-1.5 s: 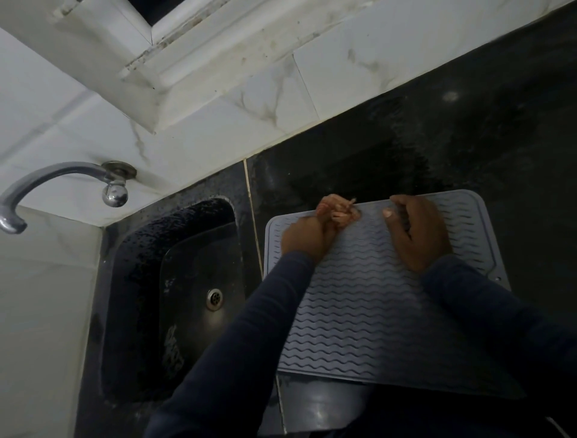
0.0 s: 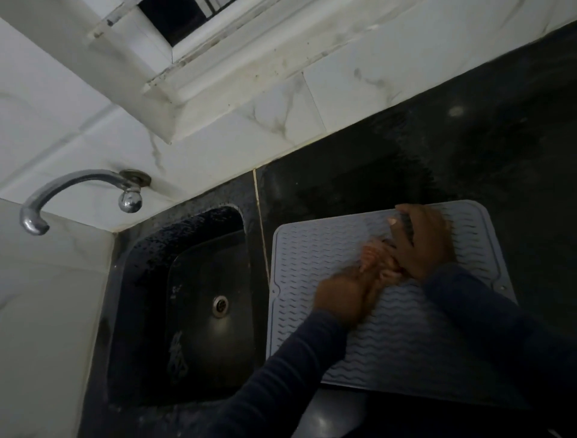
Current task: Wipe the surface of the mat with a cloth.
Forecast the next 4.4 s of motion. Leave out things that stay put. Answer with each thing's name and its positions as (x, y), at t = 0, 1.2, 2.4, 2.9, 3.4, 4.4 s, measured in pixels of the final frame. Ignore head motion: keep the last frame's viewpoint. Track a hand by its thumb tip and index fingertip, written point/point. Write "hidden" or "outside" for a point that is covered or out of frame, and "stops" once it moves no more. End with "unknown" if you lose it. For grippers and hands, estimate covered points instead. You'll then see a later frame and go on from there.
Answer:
red checkered cloth: (379, 262) (363, 220) (360, 211) (316, 218) (273, 226) (357, 382)
left hand: (380, 275)/(371, 261) (363, 230)/(351, 217) (359, 211)/(362, 197) (314, 218)/(317, 205) (277, 221)/(273, 224) (370, 388)/(355, 370)
right hand: (392, 220)/(396, 210) (387, 222)/(393, 210) (391, 219)/(395, 208) (390, 220)/(394, 208) (387, 223)/(394, 211) (380, 239)/(392, 220)

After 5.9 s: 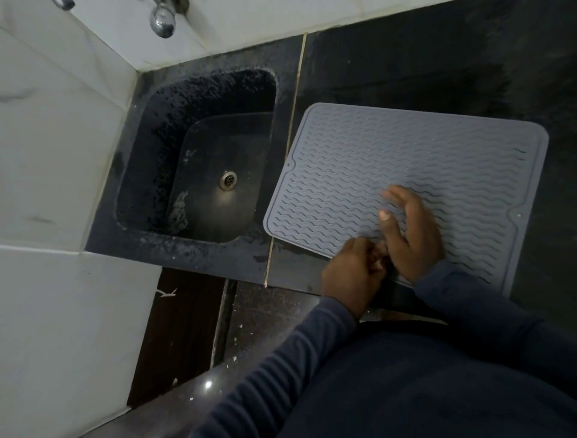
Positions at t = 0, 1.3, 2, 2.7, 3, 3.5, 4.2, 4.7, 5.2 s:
red checkered cloth: (375, 258) (283, 222) (265, 214) (313, 193) (287, 172) (273, 200) (273, 197) (269, 231) (277, 205)
left hand: (383, 261)/(371, 255) (291, 222)/(278, 225) (275, 212)/(255, 215) (266, 173)/(273, 181) (278, 189)/(266, 167) (276, 205)/(258, 189) (265, 223)/(246, 203) (265, 232)/(237, 202) (250, 216)/(233, 201)
right hand: (382, 209)/(388, 186) (368, 216)/(373, 200) (368, 219)/(373, 203) (297, 187)/(298, 182) (281, 169)/(281, 162) (268, 198)/(273, 199) (255, 181)/(278, 182) (252, 223)/(262, 229) (262, 191)/(272, 196)

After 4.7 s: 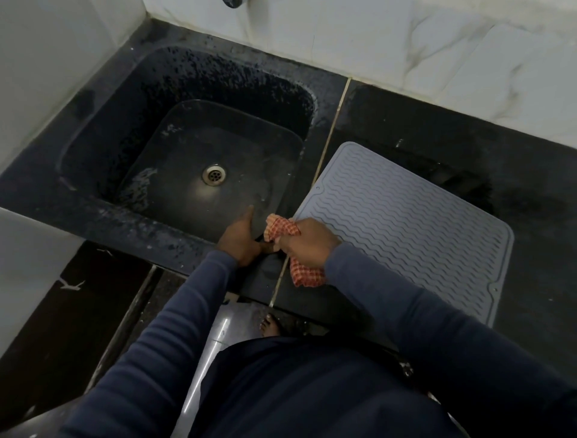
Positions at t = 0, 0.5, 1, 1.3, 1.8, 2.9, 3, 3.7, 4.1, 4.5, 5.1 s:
red checkered cloth: (292, 248) (302, 224) (311, 240) (373, 172) (348, 145) (349, 126) (341, 144) (368, 111) (367, 105) (379, 116) (450, 229)
left hand: (279, 247)/(248, 205) (265, 226)/(245, 203) (254, 214)/(246, 205) (346, 205)/(337, 189) (353, 210)/(338, 185) (351, 213)/(341, 195) (351, 213)/(341, 196) (351, 213)/(342, 194) (351, 213)/(342, 194) (351, 213)/(343, 197) (334, 211)/(334, 196)
right hand: (277, 235)/(282, 244) (294, 205)/(297, 213) (295, 236)/(286, 227) (350, 154)/(353, 156) (334, 169)/(327, 159) (329, 156)/(331, 148) (319, 174)/(319, 166) (352, 143)/(351, 126) (350, 138)/(352, 122) (368, 150)/(368, 129) (418, 231)/(418, 233)

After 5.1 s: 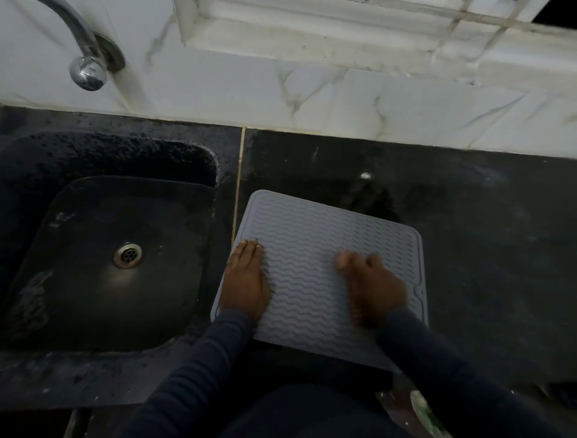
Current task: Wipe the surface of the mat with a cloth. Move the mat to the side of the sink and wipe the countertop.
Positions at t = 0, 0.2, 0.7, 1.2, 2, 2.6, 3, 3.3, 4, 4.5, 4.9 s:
gray ribbed silicone mat: (323, 273) (323, 273) (323, 273) (332, 278) (352, 272) (321, 185) (323, 181) (323, 184) (324, 188) (320, 186) (320, 186)
red checkered cloth: (353, 284) (400, 285) (437, 302) (475, 317) stops
left hand: (259, 269)/(258, 250) (260, 268)/(259, 250) (261, 268)/(255, 244) (250, 249)/(238, 232) (267, 206)/(270, 213) (257, 185)/(245, 191) (248, 188)/(249, 187) (247, 203)/(248, 199) (250, 211)/(247, 210) (290, 189)/(271, 179) (308, 194)/(295, 179)
right hand: (341, 266)/(343, 265) (399, 253)/(408, 261) (439, 284)/(443, 285) (416, 283)/(428, 279) (442, 232)/(435, 207) (398, 198)/(403, 197) (407, 198)/(413, 209) (408, 208)/(410, 222) (412, 218)/(416, 230) (366, 182)/(374, 173) (319, 195)/(323, 173)

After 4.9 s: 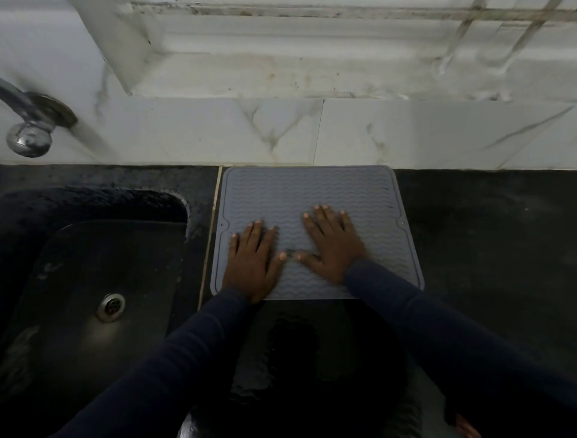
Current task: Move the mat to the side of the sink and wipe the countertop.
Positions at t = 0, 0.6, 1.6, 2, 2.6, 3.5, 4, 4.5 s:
red checkered cloth: (465, 426) hidden (477, 398) (306, 417) outside outside outside outside
left hand: (283, 253)/(273, 228) (247, 239)/(243, 220) (408, 370)/(411, 348) (271, 386)/(300, 370) outside outside outside outside
right hand: (296, 251)/(307, 216) (288, 221)/(304, 194) (472, 378)/(486, 368) (321, 390)/(319, 348) outside outside outside/(9, 176) (15, 206)/(9, 177)

